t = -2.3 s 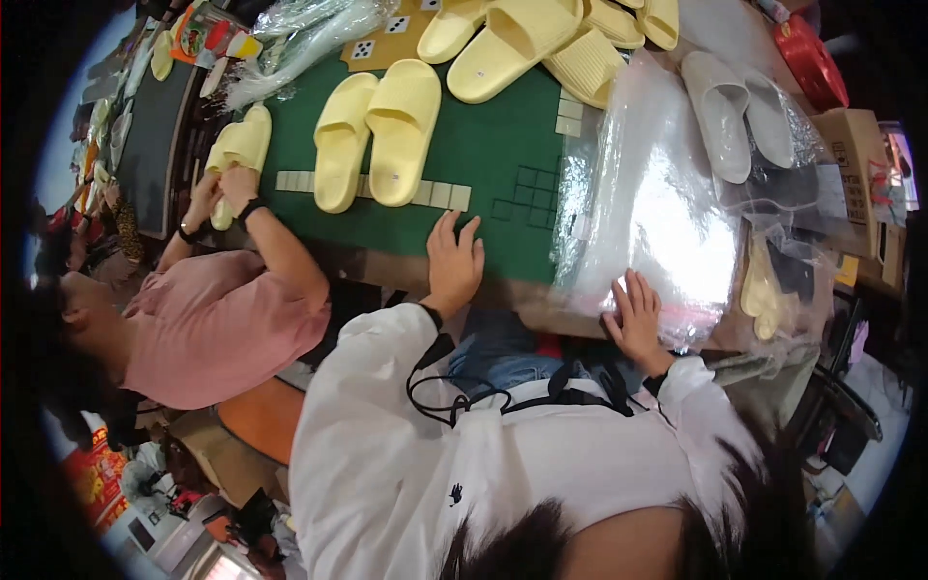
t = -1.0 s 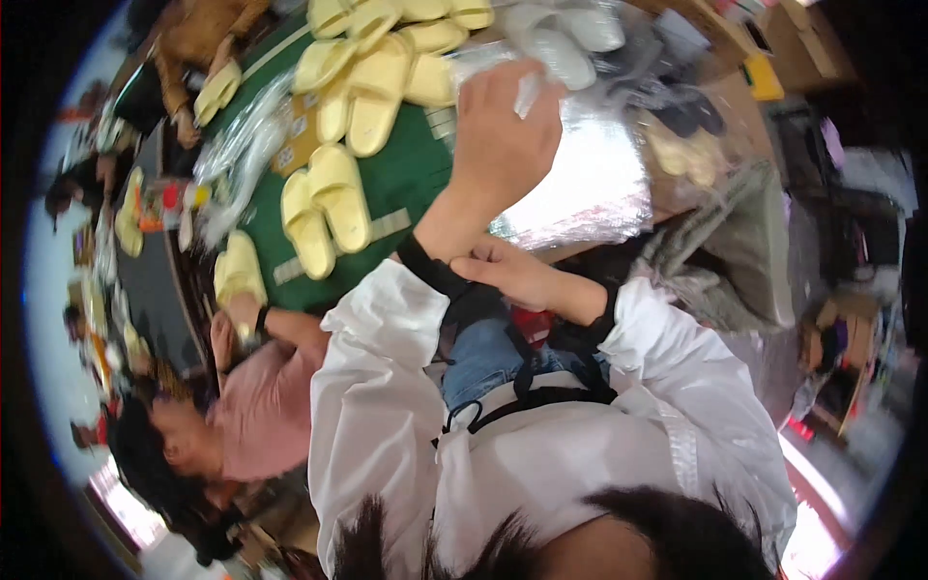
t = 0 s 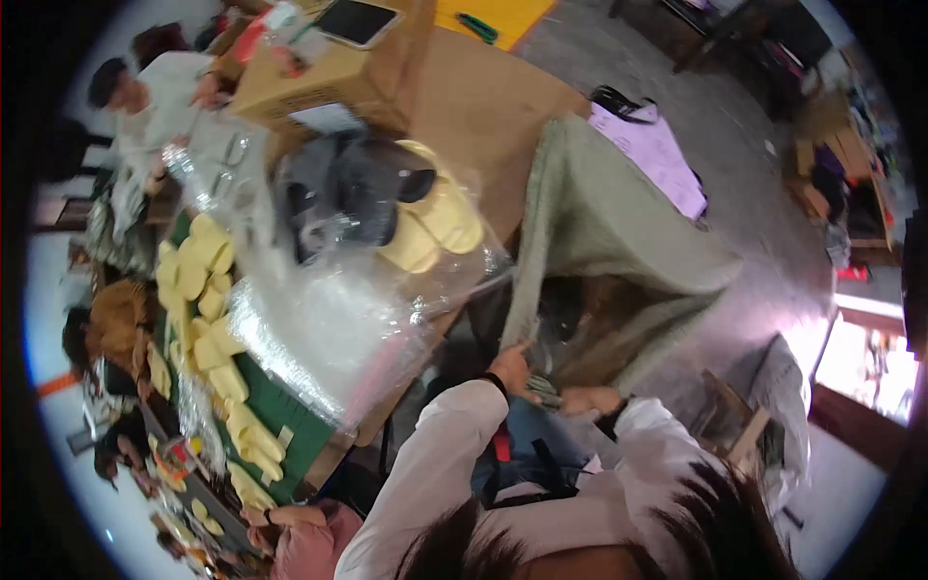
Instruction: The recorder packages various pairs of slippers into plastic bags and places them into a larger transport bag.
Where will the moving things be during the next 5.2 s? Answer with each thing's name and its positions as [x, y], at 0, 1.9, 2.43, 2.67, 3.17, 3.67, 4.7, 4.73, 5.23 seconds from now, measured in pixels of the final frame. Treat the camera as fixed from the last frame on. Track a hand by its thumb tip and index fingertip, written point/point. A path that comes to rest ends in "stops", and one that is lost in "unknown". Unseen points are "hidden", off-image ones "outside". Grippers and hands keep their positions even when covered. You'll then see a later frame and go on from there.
green woven sack: [616, 254] [611, 245] [604, 252] [591, 241] [596, 246] [607, 249] [621, 242] [624, 242] [607, 227]
bagged pair of white slippers: [232, 188] [569, 281] [549, 341] hidden hidden hidden hidden hidden hidden
bagged pair of dark slippers: [312, 196] [312, 196] [312, 196] [312, 196] [235, 273] [599, 334] hidden hidden hidden
bagged pair of dark slippers: [374, 186] [374, 186] [374, 186] [374, 186] [374, 186] [374, 186] [352, 219] [345, 219] hidden
bagged pair of yellow slippers: [432, 220] [432, 220] [432, 220] [432, 220] [432, 220] [432, 220] [421, 220] [412, 226] [599, 349]
left hand: [536, 398]/[534, 365] [494, 375]/[502, 351] [509, 388]/[507, 385] [515, 382]/[514, 378] [509, 395]/[515, 377] [504, 388]/[523, 376] [519, 390]/[520, 381] [516, 390]/[517, 382] [516, 387]/[526, 376]
right hand: [555, 417]/[558, 413] [648, 418]/[615, 442] [510, 344]/[519, 326] [324, 262]/[358, 207] [233, 253]/[235, 244] [574, 356]/[575, 346] [444, 228]/[450, 231] [438, 231]/[440, 232] [684, 303]/[661, 292]

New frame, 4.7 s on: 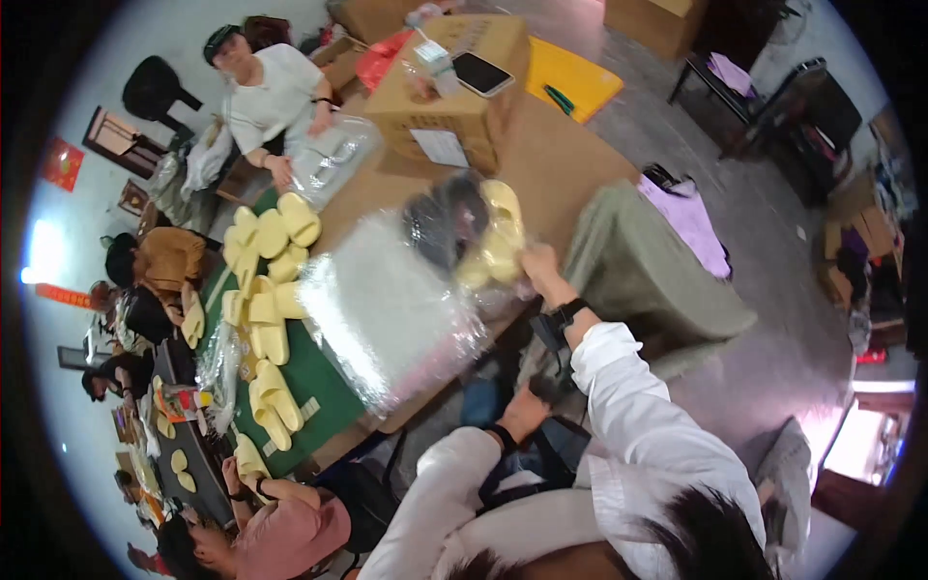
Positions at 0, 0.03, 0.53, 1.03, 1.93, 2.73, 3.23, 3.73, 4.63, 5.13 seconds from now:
green woven sack: [652, 283] [655, 283] [643, 274] [624, 292] [590, 271] stops
bagged pair of yellow slippers: [496, 239] [491, 239] [627, 353] [592, 326] hidden hidden hidden hidden hidden hidden
pair of yellow slippers: [274, 403] [274, 403] [274, 403] [274, 403] [278, 381] [242, 385] [345, 288] [381, 292] [432, 357] [420, 309]
clear plastic bag: hidden hidden hidden hidden hidden hidden hidden hidden [385, 287] [412, 293]
left hand: [545, 407]/[547, 402] [543, 408]/[544, 402] [542, 408]/[553, 401] [552, 404]/[552, 402] [293, 375]/[308, 360] [275, 383]/[269, 382] [382, 313]/[384, 299] [433, 385]/[436, 372] [394, 359]/[388, 329] [426, 374]/[420, 336]
right hand: [514, 249]/[517, 254] [511, 247]/[511, 250] [697, 322]/[679, 312] [635, 314]/[631, 315] [371, 388]/[370, 381] [371, 373]/[371, 364] [410, 290]/[408, 261] [398, 312]/[400, 301] [465, 358]/[461, 357] [443, 338]/[443, 327]

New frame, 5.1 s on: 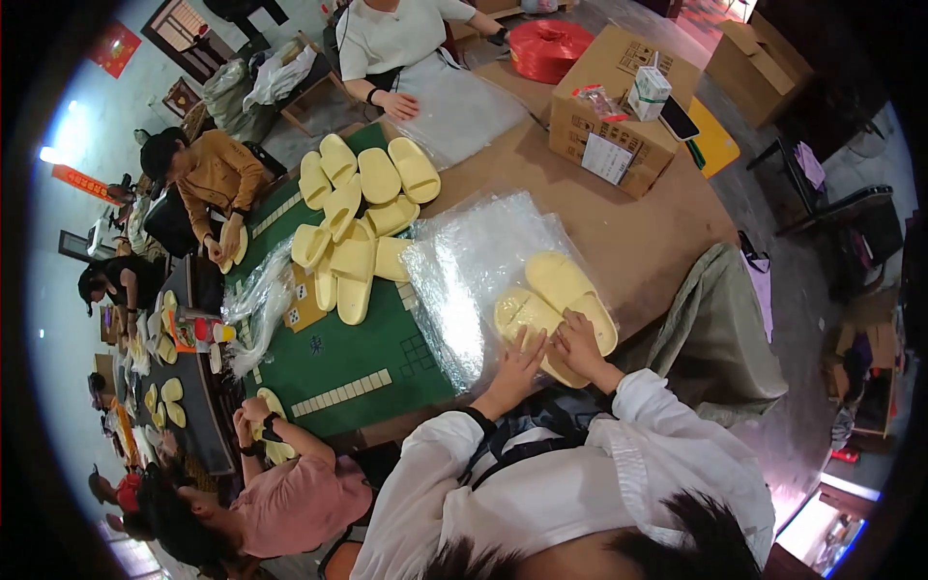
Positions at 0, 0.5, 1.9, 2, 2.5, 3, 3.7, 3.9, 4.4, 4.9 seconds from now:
pair of yellow slippers: [555, 312] [548, 258] [617, 256] stops
clear plastic bag: [536, 290] [540, 270] [622, 272] stops
pair of yellow slippers: [389, 258] [389, 258] [389, 258] [389, 258] [389, 258] [389, 258] [382, 208] [402, 192] [446, 271] [475, 312]
stack of clear plastic bags: [486, 283] [486, 283] [505, 287] [503, 289] [504, 294] [507, 309] [466, 324] [470, 318] [450, 301] [450, 301]
left hand: [533, 375]/[546, 338] [555, 383]/[588, 349] [480, 328]/[459, 329] [481, 328]/[469, 330] [492, 339]/[494, 340] [487, 362]/[488, 363] [443, 374]/[448, 371] [445, 368]/[450, 364] [451, 348]/[403, 334] [496, 355]/[469, 329]
right hand: [558, 342]/[561, 332] [547, 274]/[552, 263] [548, 281]/[567, 253] [549, 284]/[567, 255] [442, 288]/[433, 266] [388, 275]/[386, 267] [384, 200]/[401, 186] [407, 145]/[421, 161] [489, 201]/[469, 217] [481, 292]/[474, 283]

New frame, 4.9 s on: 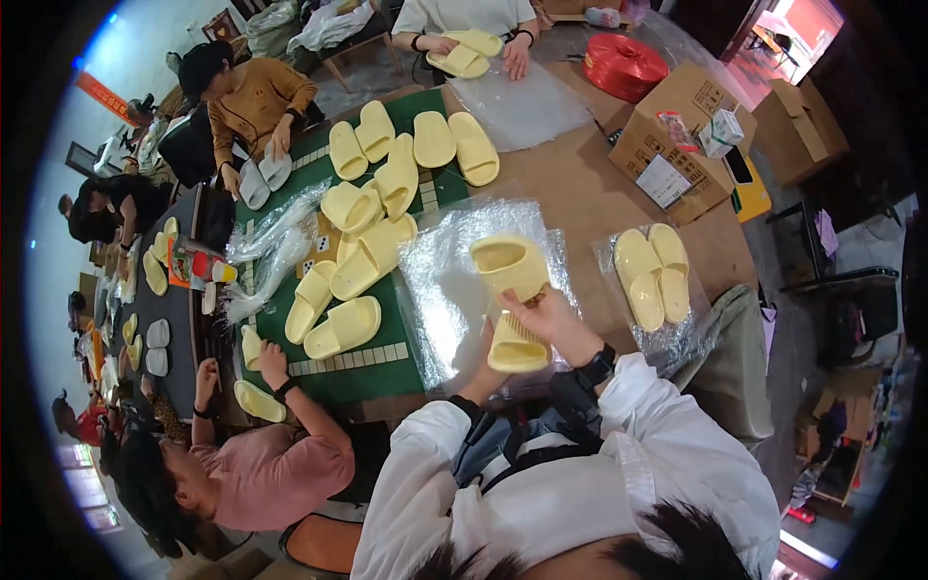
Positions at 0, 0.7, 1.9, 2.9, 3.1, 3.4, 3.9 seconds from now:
pair of yellow slippers: [513, 302] [518, 288] [512, 293] [553, 397] [557, 391] [558, 382] [539, 375]
left hand: [520, 349]/[495, 317] [483, 327]/[499, 326] [498, 385]/[507, 370] [496, 363]/[503, 329] [492, 351]/[500, 324] [489, 334]/[488, 328] [475, 325]/[472, 320]
right hand: [526, 282]/[518, 271] [565, 270]/[541, 261] [494, 303]/[507, 295] [566, 413]/[549, 403] [565, 409]/[547, 394] [566, 403]/[550, 388] [542, 387]/[535, 377]

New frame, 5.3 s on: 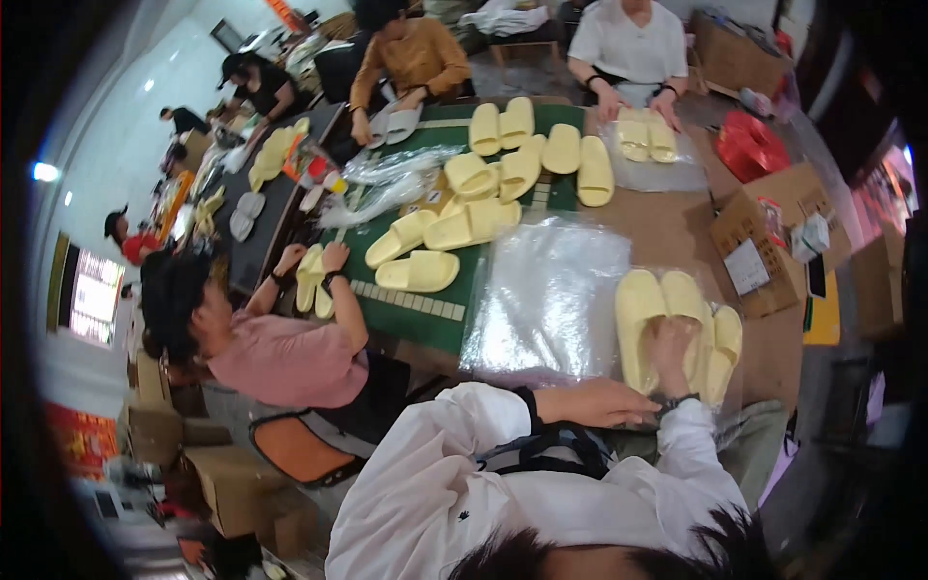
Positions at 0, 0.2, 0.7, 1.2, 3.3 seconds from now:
pair of yellow slippers: [661, 331] [692, 317] [690, 326] stops
clear plastic bag: [660, 345] [689, 332] [697, 341] [711, 355] [711, 355]
pair of yellow slippers: [410, 257] [410, 257] [410, 257] [416, 258] [580, 292]
left hand: [632, 421]/[656, 408] [592, 369]/[602, 355] [492, 349]/[496, 331] [443, 284]/[436, 263] [558, 270]/[558, 255]
right hand: [656, 328]/[663, 328] [688, 322]/[695, 317] [654, 394]/[663, 401] [571, 298]/[596, 306] [517, 333]/[522, 314]

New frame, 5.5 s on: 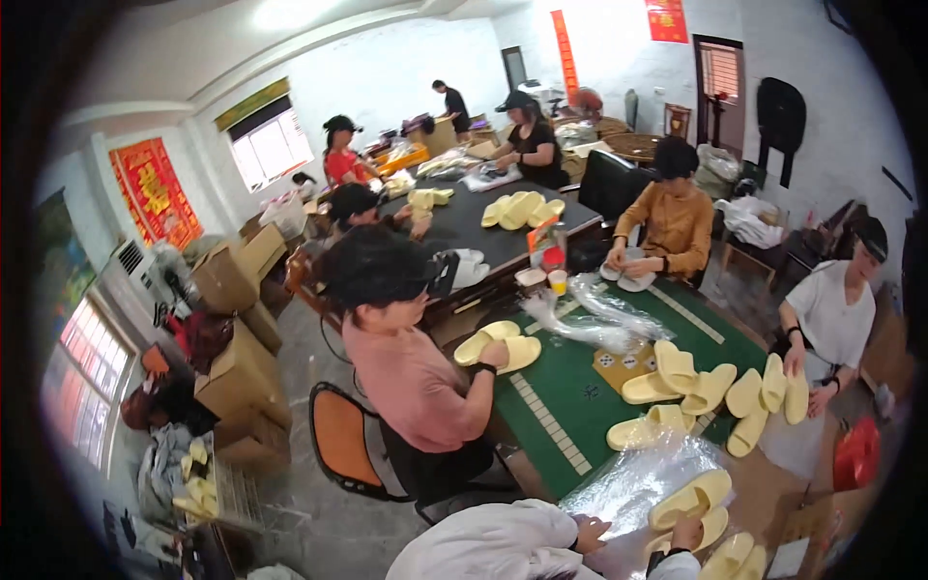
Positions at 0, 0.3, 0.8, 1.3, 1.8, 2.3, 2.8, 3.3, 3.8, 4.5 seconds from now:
pair of yellow slippers: [690, 512] [701, 516] [641, 572] [612, 571] [654, 523] [691, 520] [695, 537] [781, 503] [761, 541] [761, 541]
clear plastic bag: [638, 493] [642, 512] [649, 502] [666, 506] [674, 516] [674, 524] [681, 553] [773, 513] [749, 562] [749, 562]
pair of yellow slippers: [497, 348] [497, 348] [497, 348] [497, 348] [497, 348] [497, 348] [497, 348] [497, 348] [586, 404] [632, 416]
left hand: [595, 550]/[602, 542] [602, 540]/[608, 533] [618, 511]/[636, 508] [633, 509]/[647, 505] [624, 531]/[642, 533] [611, 552]/[627, 552] [668, 578]/[683, 577] [604, 446]/[609, 431] [600, 402]/[590, 399] [629, 431]/[628, 411]
right hand: [682, 516]/[705, 508] [695, 520]/[711, 511] outside/[666, 560] [618, 573]/[618, 569] [633, 538]/[661, 535] [679, 526]/[703, 519] [679, 578]/[719, 551] [778, 557]/[790, 535] outside outside/[648, 572]

